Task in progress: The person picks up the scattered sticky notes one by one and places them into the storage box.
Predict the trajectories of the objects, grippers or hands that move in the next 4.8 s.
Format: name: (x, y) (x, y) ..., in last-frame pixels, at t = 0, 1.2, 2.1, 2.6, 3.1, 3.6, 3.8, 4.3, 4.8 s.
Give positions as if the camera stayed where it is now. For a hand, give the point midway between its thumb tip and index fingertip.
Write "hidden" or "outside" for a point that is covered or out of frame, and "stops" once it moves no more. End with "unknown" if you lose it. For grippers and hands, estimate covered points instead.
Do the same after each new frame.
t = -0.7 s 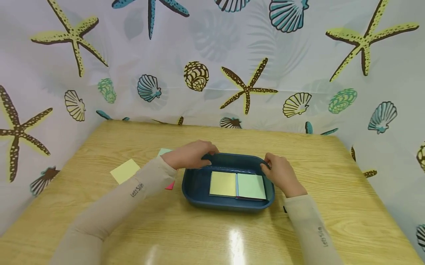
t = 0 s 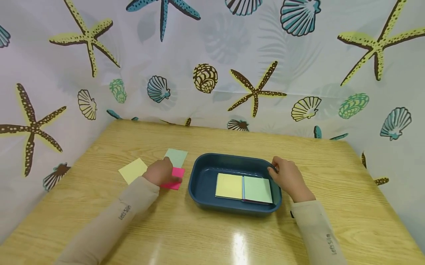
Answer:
pink sticky note: (173, 178) (177, 171) (231, 179) (232, 186) (233, 187) (229, 185) stops
left hand: (176, 172) (177, 172) (228, 178) (231, 183) (234, 184) (234, 175) (209, 154) (147, 165) (145, 165)

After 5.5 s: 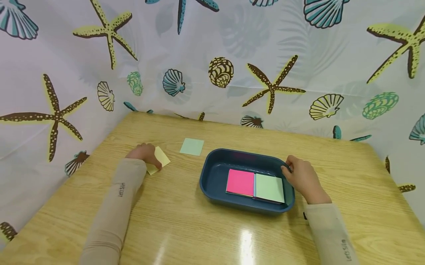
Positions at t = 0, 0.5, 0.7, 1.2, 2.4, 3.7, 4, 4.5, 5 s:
yellow sticky note: (156, 160) (162, 157) (165, 153) (222, 153) (245, 186) (240, 183) stops
left hand: (161, 160) (166, 161) (168, 156) (221, 155) (246, 185) (205, 134) (198, 143) (197, 145) (197, 148)

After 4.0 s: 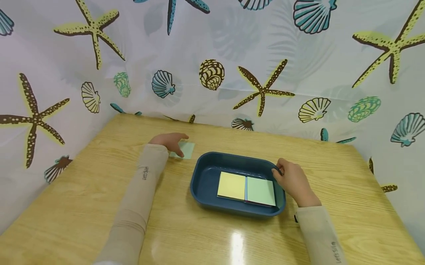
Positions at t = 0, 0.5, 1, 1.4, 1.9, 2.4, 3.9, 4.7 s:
light green sticky note: (184, 149) (185, 149) (184, 152) (186, 152) (188, 148) (207, 139) (240, 190) (230, 183)
left hand: (189, 145) (188, 147) (187, 151) (188, 151) (191, 148) (211, 140) (240, 188) (199, 158)

